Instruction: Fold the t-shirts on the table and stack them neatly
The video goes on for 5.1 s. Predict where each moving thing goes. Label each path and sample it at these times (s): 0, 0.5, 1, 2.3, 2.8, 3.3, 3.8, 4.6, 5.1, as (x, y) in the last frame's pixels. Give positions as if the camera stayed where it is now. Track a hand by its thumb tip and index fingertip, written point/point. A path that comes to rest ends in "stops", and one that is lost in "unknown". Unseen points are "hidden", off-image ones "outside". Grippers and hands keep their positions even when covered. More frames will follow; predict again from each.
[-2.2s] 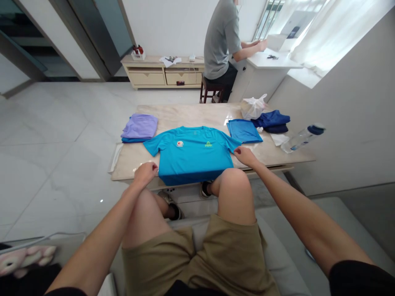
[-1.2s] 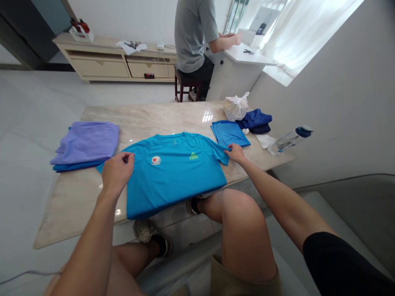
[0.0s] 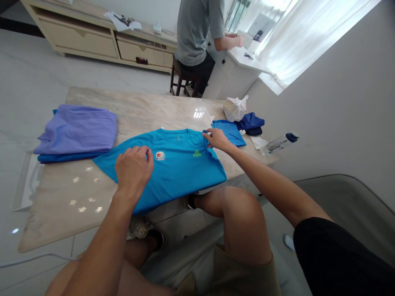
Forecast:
left hand: (149, 151)/(150, 155) (157, 155)/(154, 158) (119, 160)/(107, 157) (173, 161)/(170, 150) (161, 153)/(155, 142) (171, 155)/(168, 143) (177, 159)/(174, 152) (177, 162)/(175, 160) (179, 159)/(177, 149)

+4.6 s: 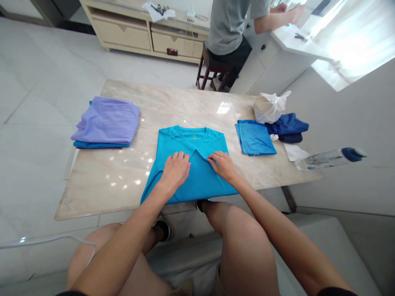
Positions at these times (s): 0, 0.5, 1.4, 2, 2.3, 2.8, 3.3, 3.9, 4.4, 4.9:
turquoise t-shirt with white print: (194, 164) (194, 165) (192, 173) (194, 173) (192, 171) (192, 171) (193, 142) (191, 157) stops
left hand: (189, 163)/(189, 160) (193, 159)/(193, 147) (183, 166)/(179, 152) (180, 168)/(176, 154) (170, 148)/(164, 137) (168, 153)/(162, 148) (165, 78)/(149, 82) (151, 163)/(160, 162) (151, 159)/(155, 157) (162, 155)/(155, 165)
right hand: (208, 158)/(208, 160) (204, 155)/(205, 143) (201, 164)/(202, 151) (208, 168)/(211, 154) (215, 152)/(213, 141) (215, 149)/(215, 144) (229, 81)/(234, 87) (226, 158)/(219, 159) (230, 158)/(225, 154) (230, 151)/(228, 160)

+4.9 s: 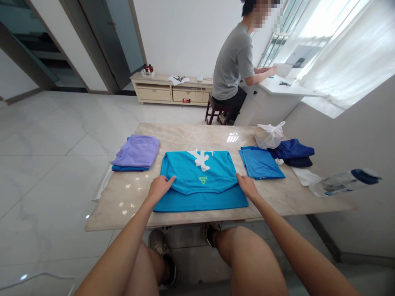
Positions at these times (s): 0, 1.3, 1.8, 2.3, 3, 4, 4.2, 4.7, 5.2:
left hand: (174, 177)/(168, 186) (181, 178)/(173, 179) (181, 179)/(172, 182) (178, 185)/(170, 184) (170, 192)/(163, 200) (193, 167)/(188, 157) (195, 179)/(187, 168) (206, 198)/(207, 191) (210, 216)/(220, 207)
right hand: (236, 174)/(236, 184) (226, 179)/(230, 181) (228, 179)/(231, 179) (229, 186)/(233, 187) (237, 195)/(244, 203) (222, 189)/(224, 192) (222, 180)/(220, 171) (222, 180)/(221, 168) (229, 175)/(229, 173)

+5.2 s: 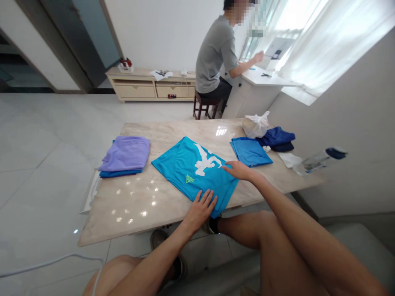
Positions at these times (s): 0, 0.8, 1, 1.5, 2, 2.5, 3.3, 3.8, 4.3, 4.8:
turquoise t-shirt with white print: (197, 173) (199, 173) (205, 177) (192, 173) (191, 175) (188, 173) (184, 173) (185, 175) (187, 182) (185, 181)
left hand: (210, 208)/(217, 198) (216, 207)/(219, 210) (230, 205)/(228, 209) (177, 176)/(176, 179) (176, 178)/(174, 175) (164, 174)/(162, 170) (155, 180)/(154, 184) (187, 185)/(186, 173) (171, 176)/(172, 171) (174, 174)/(170, 179)
right hand: (223, 167)/(222, 164) (235, 169)/(239, 171) (238, 160)/(242, 159) (198, 142)/(198, 145) (193, 151)/(194, 150) (195, 142)/(196, 144) (200, 163)/(199, 157) (188, 178)/(189, 168) (209, 178)/(210, 173) (198, 179)/(205, 182)

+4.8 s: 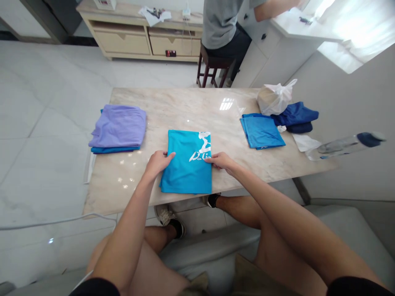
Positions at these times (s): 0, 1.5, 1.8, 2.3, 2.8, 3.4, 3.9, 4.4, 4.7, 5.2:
turquoise t-shirt with white print: (188, 162) (193, 169) (194, 168) (190, 166) (186, 162) (163, 166) (56, 89) (96, 133) (110, 130) (114, 127)
left hand: (175, 154)/(171, 158) (174, 159)/(165, 162) (178, 182)/(166, 185) (182, 169)/(175, 166) (184, 179)/(174, 180) (108, 149)/(111, 149) (74, 159)/(80, 165) (79, 158)/(83, 160) (72, 158)/(76, 160) (91, 145)/(95, 147)
right hand: (201, 160)/(209, 164) (213, 155)/(217, 152) (213, 170)/(217, 163) (211, 164)/(217, 158) (201, 172)/(210, 177) (180, 153)/(185, 155) (88, 75)/(111, 84) (147, 129)/(147, 126) (111, 132)/(114, 120) (168, 138)/(162, 124)

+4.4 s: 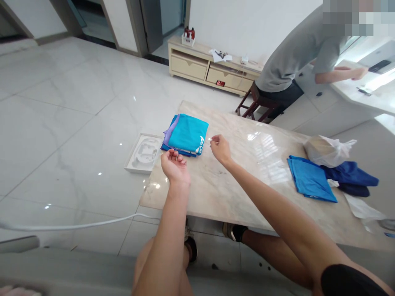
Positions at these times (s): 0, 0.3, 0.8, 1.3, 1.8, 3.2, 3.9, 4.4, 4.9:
light-to-dark blue gradient t-shirt: (311, 178) (311, 178) (311, 178) (311, 178) (311, 178) (310, 173) (231, 168) (241, 171) (260, 154)
left hand: (169, 149)/(170, 151) (165, 148)/(165, 150) (186, 143)/(185, 145) (263, 171)/(260, 174) (280, 174)/(269, 175) (267, 173)/(262, 177) (246, 173)/(245, 169) (268, 176)/(256, 187) (217, 143)/(215, 145)
right hand: (212, 141)/(210, 138) (181, 133)/(184, 125) (227, 154)/(223, 141) (251, 205)/(257, 174) (250, 205)/(257, 172) (334, 169)/(333, 171) (253, 176)/(252, 170) (263, 171)/(257, 170) (363, 170)/(366, 169)

